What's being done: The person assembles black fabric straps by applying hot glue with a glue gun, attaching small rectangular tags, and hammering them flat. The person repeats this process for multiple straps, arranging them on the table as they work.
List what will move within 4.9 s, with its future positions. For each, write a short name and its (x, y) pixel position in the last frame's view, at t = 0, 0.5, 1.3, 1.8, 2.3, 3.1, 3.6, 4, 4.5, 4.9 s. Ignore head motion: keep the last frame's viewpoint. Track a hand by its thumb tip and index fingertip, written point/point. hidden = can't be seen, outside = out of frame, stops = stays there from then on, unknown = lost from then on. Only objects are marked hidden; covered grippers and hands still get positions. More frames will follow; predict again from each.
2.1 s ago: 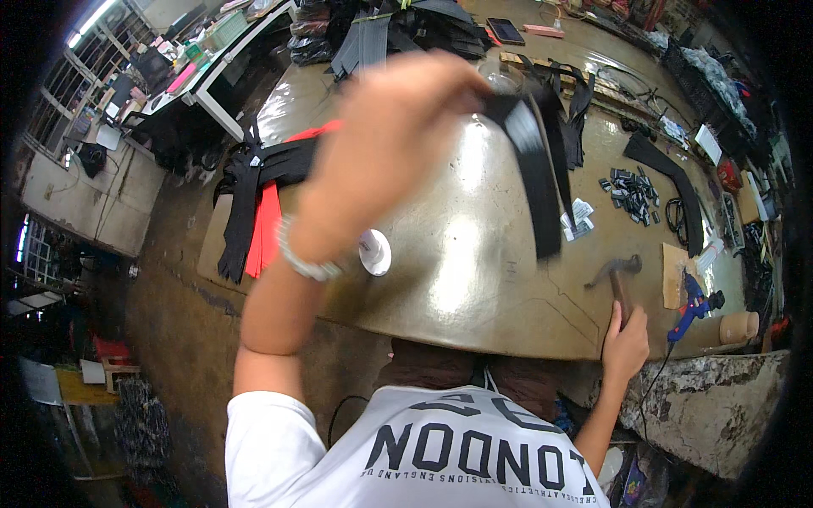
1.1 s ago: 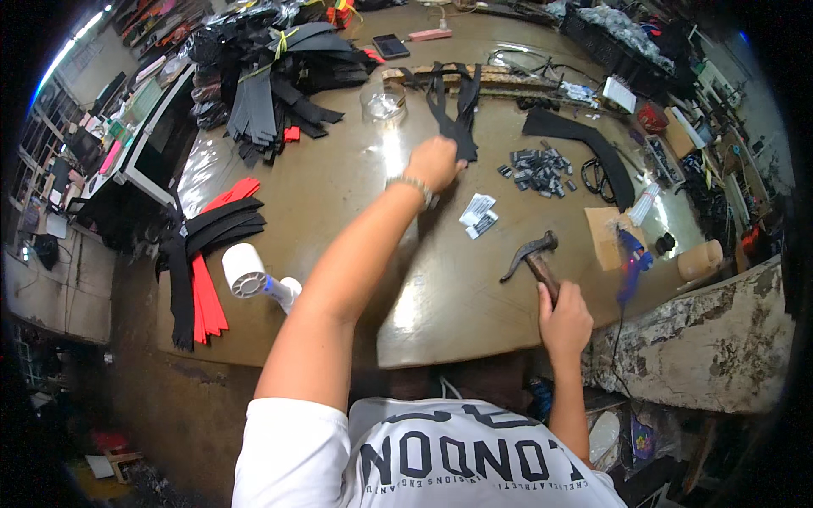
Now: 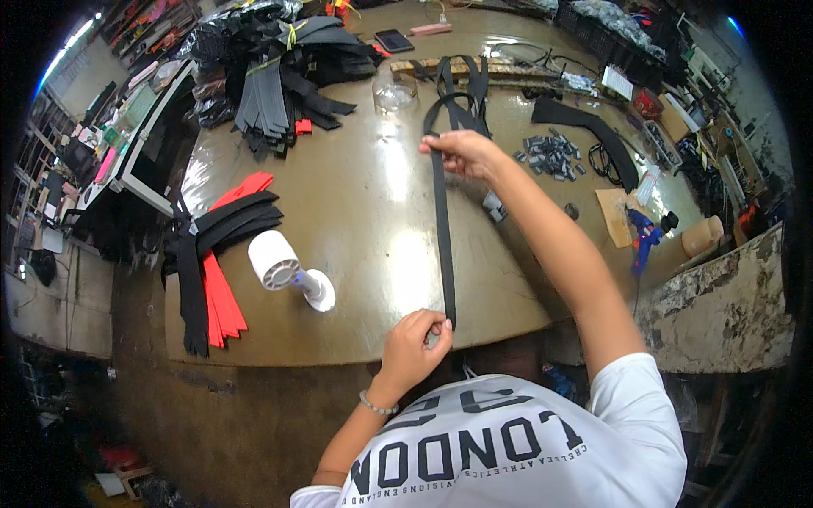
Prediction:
blue hot glue gun: (645, 235) (645, 235) (645, 235) (645, 235) (645, 235) (645, 235) (579, 212) (496, 252) (480, 237) (651, 244)
narrow black fabric strip: (443, 229) (443, 195) (428, 216) (430, 230) stops
narrow black fabric strip: (438, 104) (427, 80) (431, 97) stops
left hand: (448, 323)/(442, 323) (442, 320)/(438, 320) (440, 334)/(430, 340) (443, 336)/(435, 341) (452, 341)/(451, 325) (452, 353)/(451, 339) (454, 353)/(453, 338) (454, 352)/(454, 339) (451, 352)/(451, 339) (444, 358)/(444, 346)
right hand: (424, 140)/(423, 147) (415, 85)/(412, 92) (434, 335)/(420, 301) (412, 204)/(410, 174) (413, 184)/(407, 159) (636, 245)/(645, 260) (585, 225)/(592, 201) (490, 267)/(500, 230) (499, 247)/(498, 217) (661, 232)/(679, 234)

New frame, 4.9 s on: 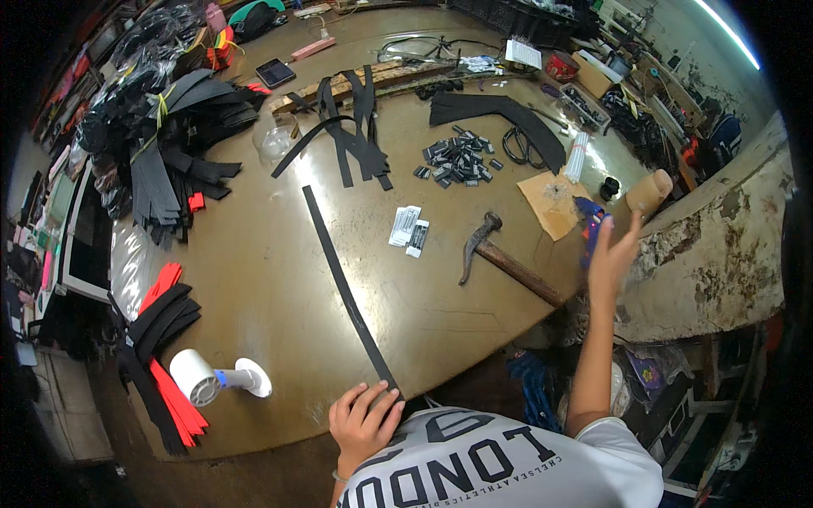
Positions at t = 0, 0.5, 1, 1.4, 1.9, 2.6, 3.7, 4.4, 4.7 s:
blue hot glue gun: (593, 225) (597, 221) (597, 221) (597, 221) (597, 221) (597, 221) (399, 274) (438, 308) (587, 217)
V-shaped black fabric strap: (506, 105) (507, 107) (498, 31) (332, 271) (359, 312) (356, 317) (358, 347) stops
left hand: (398, 404)/(393, 395) (400, 404)/(396, 395) (401, 400)/(396, 392) (402, 398)/(396, 388) (402, 398)/(397, 389) (399, 394)/(391, 381) (359, 337)/(350, 319) (356, 339)/(348, 320) (359, 351)/(351, 333)
right hand: (602, 211)/(624, 206) (501, 118)/(508, 112) (493, 42)/(489, 34) (357, 272)/(338, 238) (372, 312)/(365, 295) (373, 318)/(361, 303) (399, 289)/(408, 250) (441, 323)/(442, 291) (595, 212)/(608, 205)

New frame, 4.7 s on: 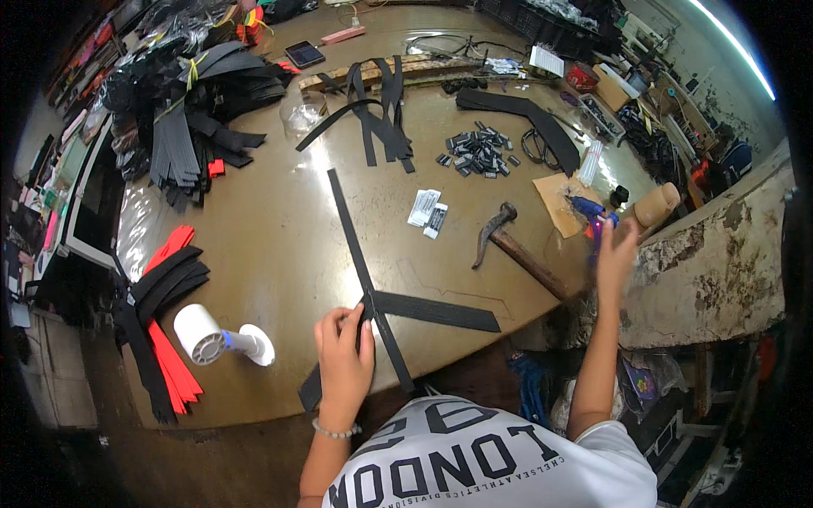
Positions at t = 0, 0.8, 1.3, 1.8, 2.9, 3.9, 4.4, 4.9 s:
narrow black fabric strip: (363, 276) (363, 276) (363, 276) (363, 276) (363, 276) (381, 298) (378, 288) (378, 290)
small black rectangular tag: hidden hidden hidden (495, 183) (402, 326) (397, 324) (399, 315) (399, 315)
small black rectangular tag: hidden (506, 156) (484, 213) stops
left hand: (368, 327)/(361, 308) (371, 330)/(365, 311) (377, 335)/(372, 316) (377, 336)/(372, 318) (381, 358)/(379, 337) (390, 330)/(381, 323) (395, 327)/(374, 312) (393, 325)/(387, 303)
right hand: (605, 214)/(617, 210) (503, 154)/(503, 147) (505, 163)/(504, 156) (500, 183)/(497, 174) (406, 326)/(405, 314) (402, 320)/(401, 311) (380, 296)/(383, 285) (406, 306)/(401, 293)

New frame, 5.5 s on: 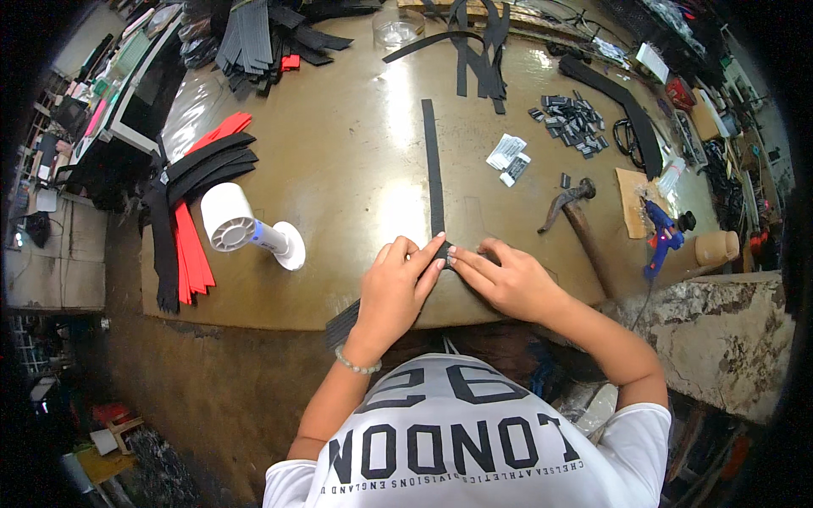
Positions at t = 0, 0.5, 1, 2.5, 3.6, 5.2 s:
hammer with wooden handle: (579, 226) (579, 226) (579, 226) (578, 208) (516, 149) (516, 149)
blue hot glue gun: (663, 235) (663, 235) (663, 235) (663, 235) (663, 235) (573, 217)
narrow black fabric strip: (437, 222) (437, 222) (437, 222) (471, 212) (456, 187) (446, 247)
V-shaped black fabric strap: (441, 251) (441, 251) (441, 251) (442, 251) (437, 247) (438, 231)
small black rectangular tag: (451, 255) (451, 255) (451, 255) (432, 225) hidden hidden
left hand: (440, 267)/(441, 238) (439, 265)/(441, 236) (439, 264)/(441, 237) (432, 270)/(434, 278) (424, 246)/(419, 235) (419, 258)/(426, 239)
right hand: (478, 280)/(459, 259) (476, 281)/(458, 260) (474, 281)/(457, 260) (551, 244)/(556, 235) (450, 221)/(433, 193) (569, 234)/(583, 200)

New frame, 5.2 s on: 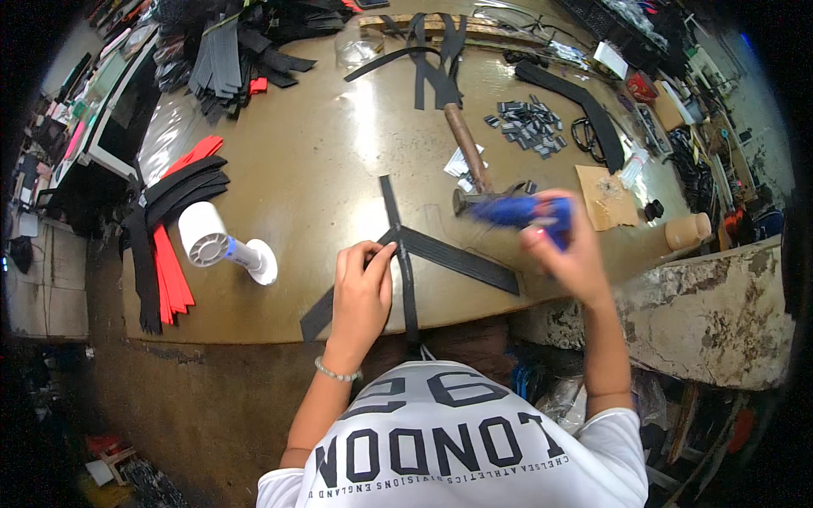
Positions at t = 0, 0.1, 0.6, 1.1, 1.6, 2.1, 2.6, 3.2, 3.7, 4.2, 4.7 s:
hammer with wooden handle: (473, 160) (473, 160) (473, 160) (473, 160) (468, 152) (518, 163) stops
blue hot glue gun: (527, 213) (468, 223) (454, 235) (621, 204) (621, 215) stops
white and black printed label: (473, 175) (473, 175) (473, 175) (473, 175) (473, 175) (473, 175) (467, 216) (408, 264) (404, 287) (409, 276) (404, 289)
left hand: (386, 267)/(391, 248) (385, 267)/(392, 248) (387, 266)/(388, 252) (384, 264)/(385, 254) (382, 265)/(382, 255) (384, 266)/(385, 255) (400, 265)/(405, 249) (397, 257)/(406, 247) (387, 258)/(403, 247) (407, 273)/(407, 270) (407, 291)/(407, 281)
right hand: (527, 230)/(540, 198) (468, 240)/(479, 204) (453, 252)/(465, 215) (613, 202)/(622, 205) (499, 208)/(477, 193) (518, 215)/(515, 195) (473, 242)/(476, 226) (425, 273)/(420, 261) (429, 279)/(418, 272) (424, 285)/(417, 272) (423, 288)/(417, 281)

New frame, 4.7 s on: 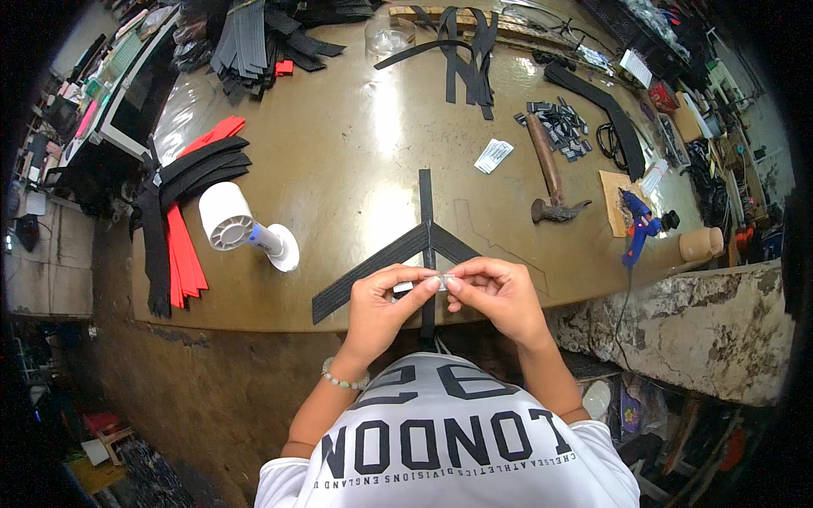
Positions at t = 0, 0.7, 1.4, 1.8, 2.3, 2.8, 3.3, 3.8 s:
hammer with wooden handle: (547, 165) (547, 165) (547, 165) (547, 165) (547, 165) (564, 173) (457, 246) (524, 217)
narrow black fabric strip: (428, 241) (428, 241) (420, 251) (440, 240) (426, 179) (425, 188) (425, 188) (431, 187)
white and black printed label: (432, 283) (420, 241) stops
left hand: (434, 285)/(433, 275) (417, 243)/(408, 241) (418, 244)/(413, 239) (420, 243)/(415, 238) (431, 245)/(426, 226) (400, 244)/(398, 225) (396, 255)/(393, 240) (406, 253)/(396, 244)
right hand: (450, 284)/(443, 276) (430, 239)/(440, 238) (444, 282)/(442, 256) (443, 223)/(431, 215) (468, 161)/(450, 146) (570, 175)/(561, 167) (464, 274)/(477, 256) (521, 244)/(531, 240)

